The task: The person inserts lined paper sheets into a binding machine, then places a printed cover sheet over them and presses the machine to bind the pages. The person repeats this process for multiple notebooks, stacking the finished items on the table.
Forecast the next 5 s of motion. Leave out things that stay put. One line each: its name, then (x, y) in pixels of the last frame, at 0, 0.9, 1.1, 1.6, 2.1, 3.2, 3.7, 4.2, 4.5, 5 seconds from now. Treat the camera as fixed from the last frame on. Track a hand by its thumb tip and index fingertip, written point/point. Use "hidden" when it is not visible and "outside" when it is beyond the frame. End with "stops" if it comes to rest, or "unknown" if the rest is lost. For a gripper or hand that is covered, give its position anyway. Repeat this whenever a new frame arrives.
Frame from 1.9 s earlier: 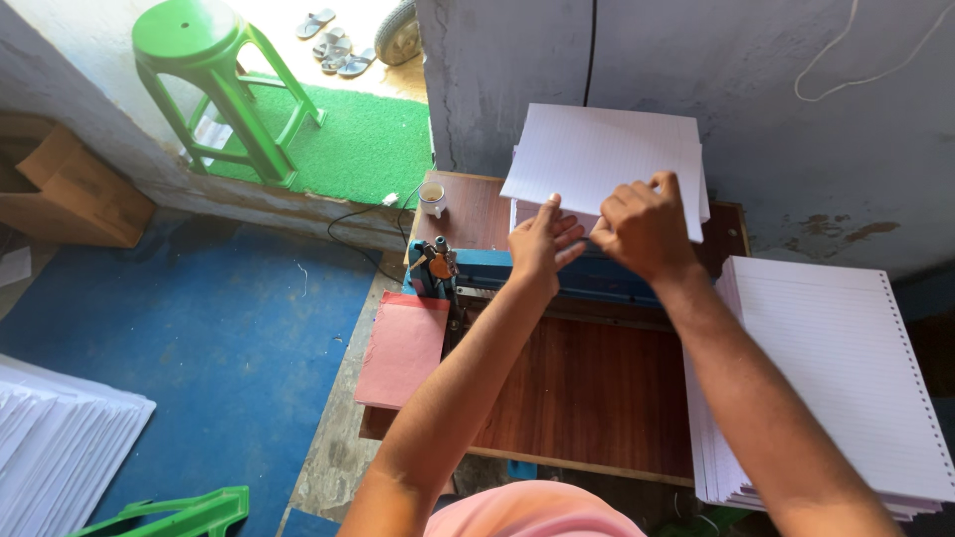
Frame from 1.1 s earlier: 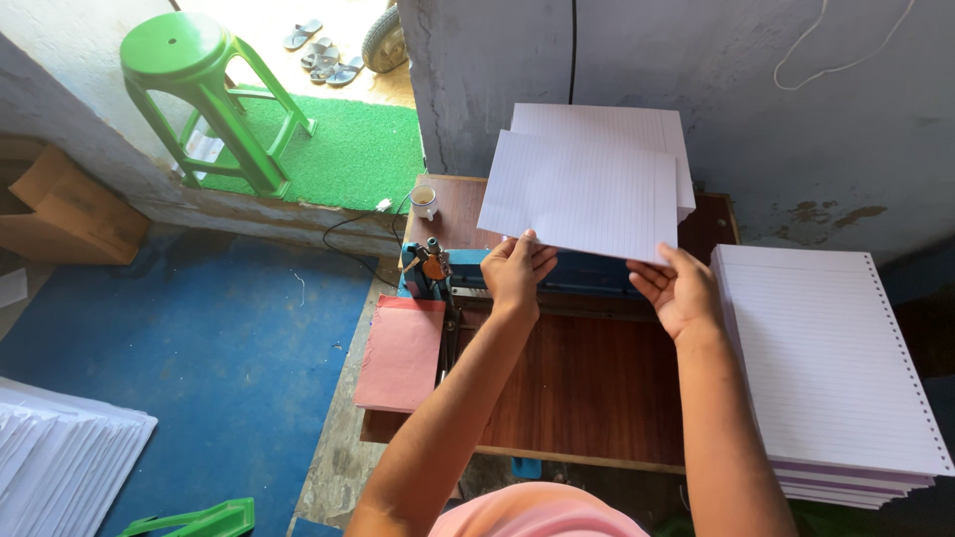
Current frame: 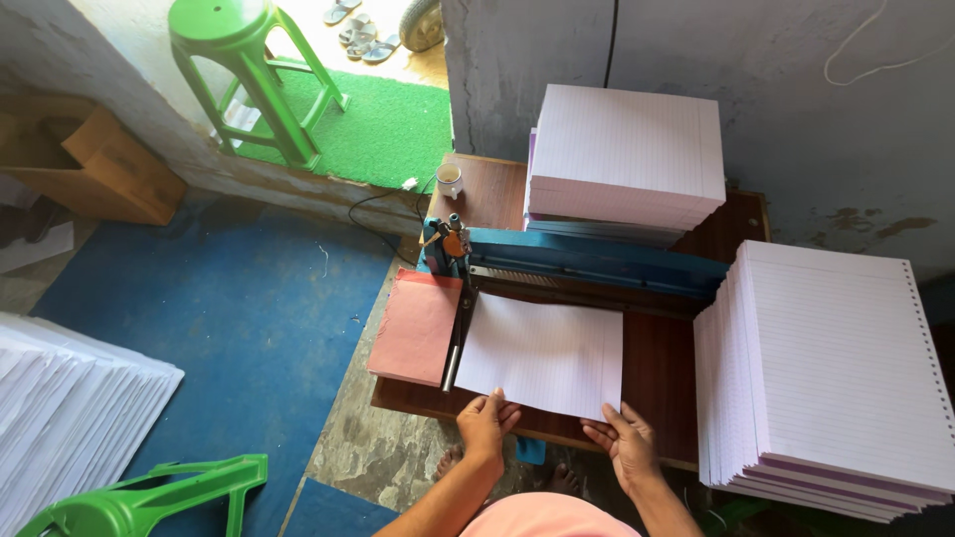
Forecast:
bunch of lined paper sheets: (542, 354) (540, 329) (540, 330) (543, 332) (548, 333) (548, 332) (546, 332) (547, 340) (547, 323) (572, 277)
left hand: (498, 388)/(505, 398) (500, 355)/(507, 358) (498, 356)/(506, 358) (503, 358)/(508, 361) (506, 361)/(513, 363) (507, 358)/(516, 364) (516, 367)/(519, 381) (540, 380)/(555, 357) (541, 335)/(552, 325) (532, 264)/(539, 258)
right hand: (606, 405)/(598, 404) (601, 365)/(598, 366) (606, 365)/(607, 361) (617, 367)/(611, 368) (622, 368)/(618, 370) (623, 365)/(617, 367) (612, 370)/(612, 368) (617, 386)/(618, 388) (643, 358)/(617, 366) (629, 316)/(624, 318)

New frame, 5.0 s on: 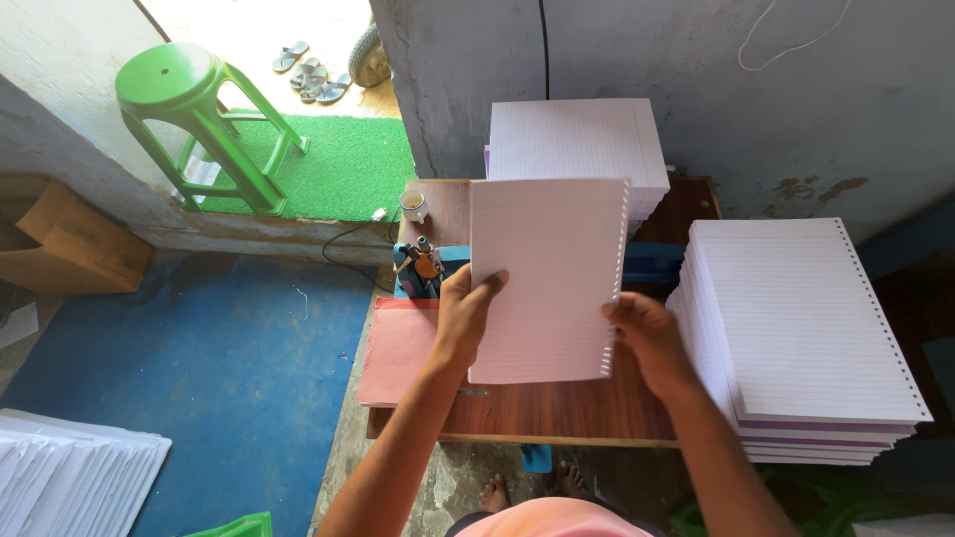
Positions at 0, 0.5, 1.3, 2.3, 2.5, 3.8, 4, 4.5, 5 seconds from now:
bunch of lined paper sheets: (545, 280) (696, 288) (803, 321) (793, 319) (796, 317) stops
bunch of lined paper sheets: (576, 142) (576, 142) (576, 142) (576, 142) (576, 142) (576, 142) (573, 142) (569, 143) (571, 161)
left hand: (504, 273)/(510, 267) (633, 267)/(624, 264) (719, 293)/(710, 300) (775, 328)/(682, 297) (751, 318)/(689, 306) (568, 250)/(543, 255) (568, 248)/(553, 252) (564, 224)/(572, 229) (548, 196)/(555, 203)
right hand: (605, 309)/(601, 312) (775, 302)/(770, 296) (873, 340)/(877, 336) (873, 307)/(865, 344) (863, 297)/(885, 315) (626, 188)/(624, 182) (630, 185)/(626, 179) (629, 175)/(638, 179) (606, 211)/(618, 210)

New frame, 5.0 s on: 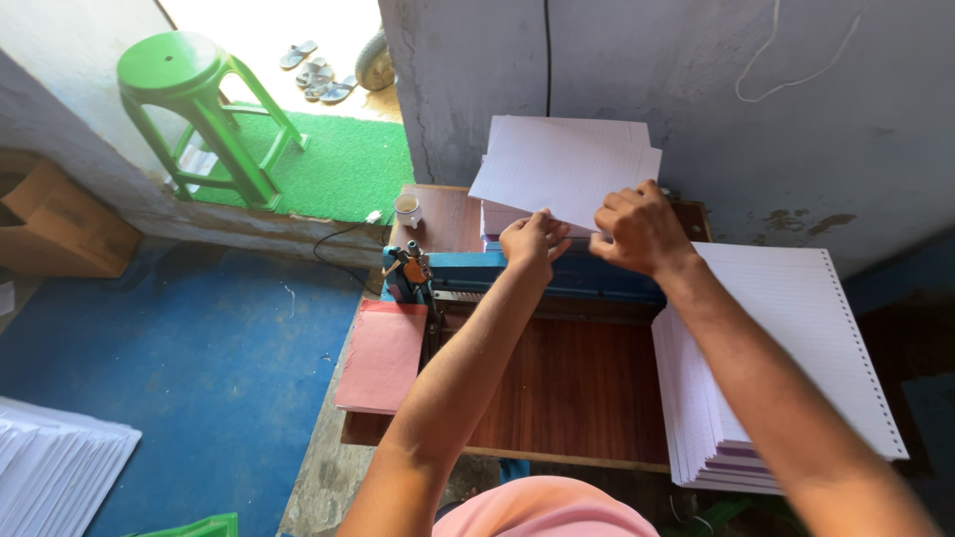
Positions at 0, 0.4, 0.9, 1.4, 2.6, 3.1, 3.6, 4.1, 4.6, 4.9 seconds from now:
bunch of lined paper sheets: (567, 176) (567, 192) (564, 211) (545, 258) (518, 350) stops
left hand: (543, 210)/(549, 217) (545, 222)/(550, 230) (516, 231)/(520, 234) (474, 284)/(476, 279) (474, 372)/(480, 372) (472, 367)/(476, 368) (478, 367)/(477, 382) (477, 376)/(478, 386) stops
right hand: (599, 229)/(611, 229) (654, 218)/(655, 232) (627, 253)/(621, 247) (604, 315)/(599, 303) (590, 375)/(586, 374) (589, 376)/(589, 364) (579, 379)/(589, 362) (575, 398)/(588, 365) stops

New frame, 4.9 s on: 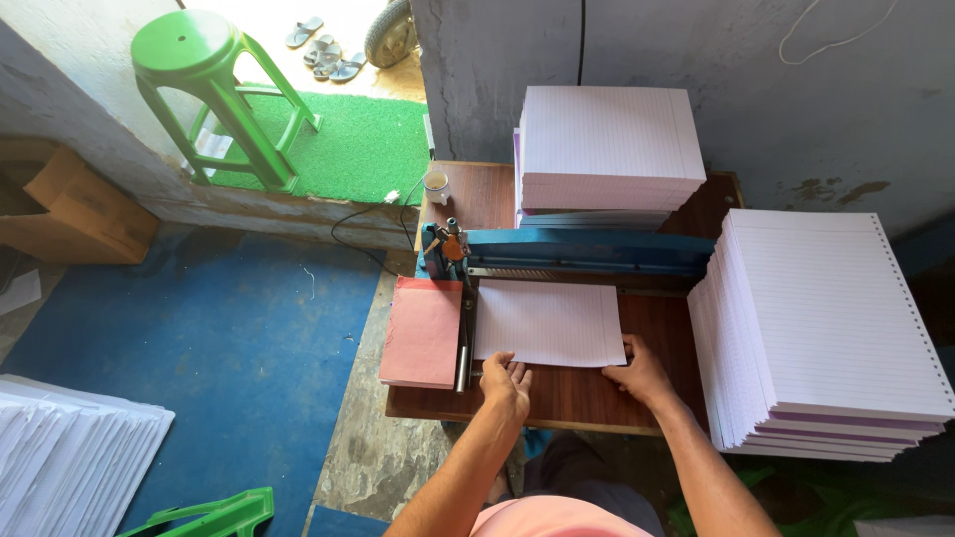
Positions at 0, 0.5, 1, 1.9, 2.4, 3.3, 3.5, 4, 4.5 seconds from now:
bunch of lined paper sheets: (548, 322) (547, 323) (546, 322) (542, 325) (547, 341) (578, 285) (551, 278) (596, 289) (769, 277)
left hand: (508, 355)/(507, 359) (506, 353)/(505, 359) (507, 355)/(506, 357) (503, 367)/(506, 366) (548, 403)/(559, 370) (529, 310)/(534, 295) (518, 288)/(524, 279) (536, 277)/(541, 265) (700, 245)/(684, 223)
right hand: (603, 370)/(618, 339) (602, 369)/(617, 338) (601, 368)/(617, 338) (610, 352)/(609, 350) (618, 381)/(616, 381) (602, 330)/(600, 308) (595, 311)/(587, 291) (665, 301)/(659, 296) (862, 282)/(851, 269)

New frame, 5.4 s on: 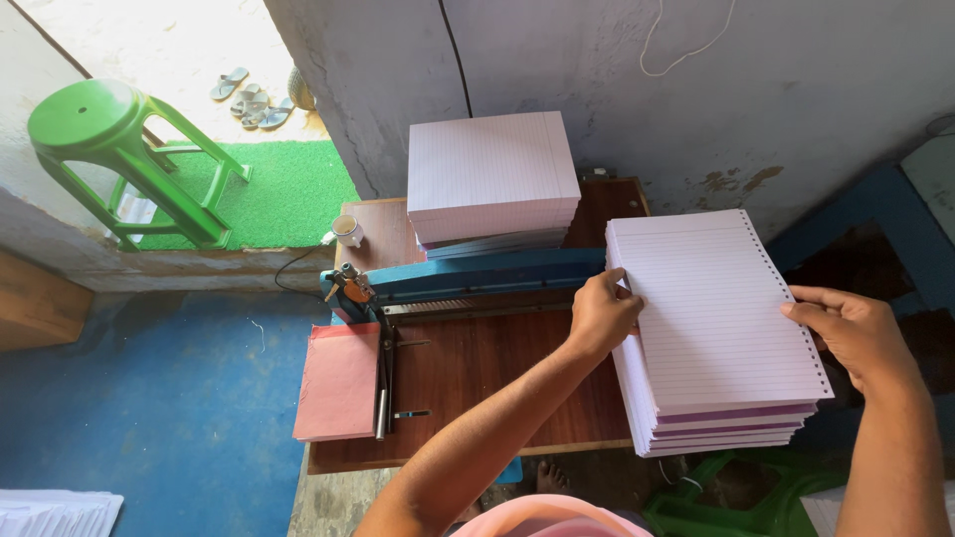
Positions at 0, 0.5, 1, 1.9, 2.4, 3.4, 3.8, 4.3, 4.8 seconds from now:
left hand: (639, 300)/(619, 272) (649, 306)/(624, 288) (687, 321)/(624, 307) (597, 281)/(563, 265) (532, 257)/(517, 250) (519, 258)/(507, 252) (521, 260)/(510, 256) (521, 260)/(515, 256) (487, 215)/(495, 220)
right hand: (786, 311)/(793, 295) (777, 313)/(795, 297) (798, 274)/(757, 294) (707, 206)/(720, 187) (565, 198)/(565, 188) (566, 195)/(565, 187) (564, 197)/(565, 190) (568, 194)/(568, 188) (562, 192)/(568, 196)

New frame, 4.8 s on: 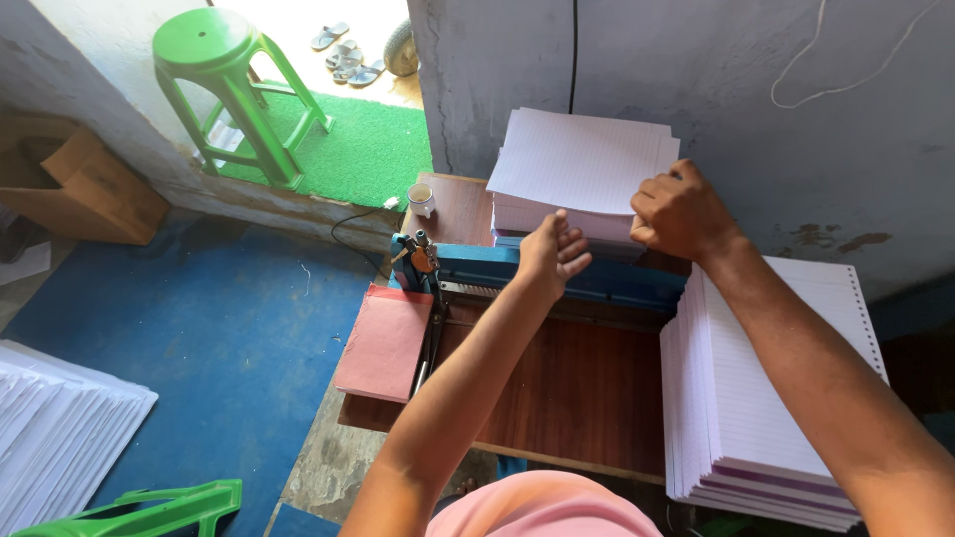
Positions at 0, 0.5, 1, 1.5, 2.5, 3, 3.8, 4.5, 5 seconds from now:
bunch of lined paper sheets: (583, 167) (584, 168) (583, 172) (584, 194) (569, 224) (536, 324) (531, 345) (518, 343) (520, 343)
left hand: (562, 215)/(566, 222) (566, 214)/(574, 214) (567, 206)/(573, 213) (569, 230)/(572, 237) (500, 247)/(505, 247) (465, 355)/(469, 348) (483, 366)/(489, 367) (470, 360)/(474, 364) (473, 368)/(478, 379)
right hand: (648, 210)/(654, 215) (638, 230)/(644, 222) (633, 229)/(642, 221) (676, 245)/(670, 248) (638, 276)/(636, 268) (604, 377)/(597, 366) (601, 376)/(604, 372) (589, 376)/(591, 365) (572, 398)/(592, 365)

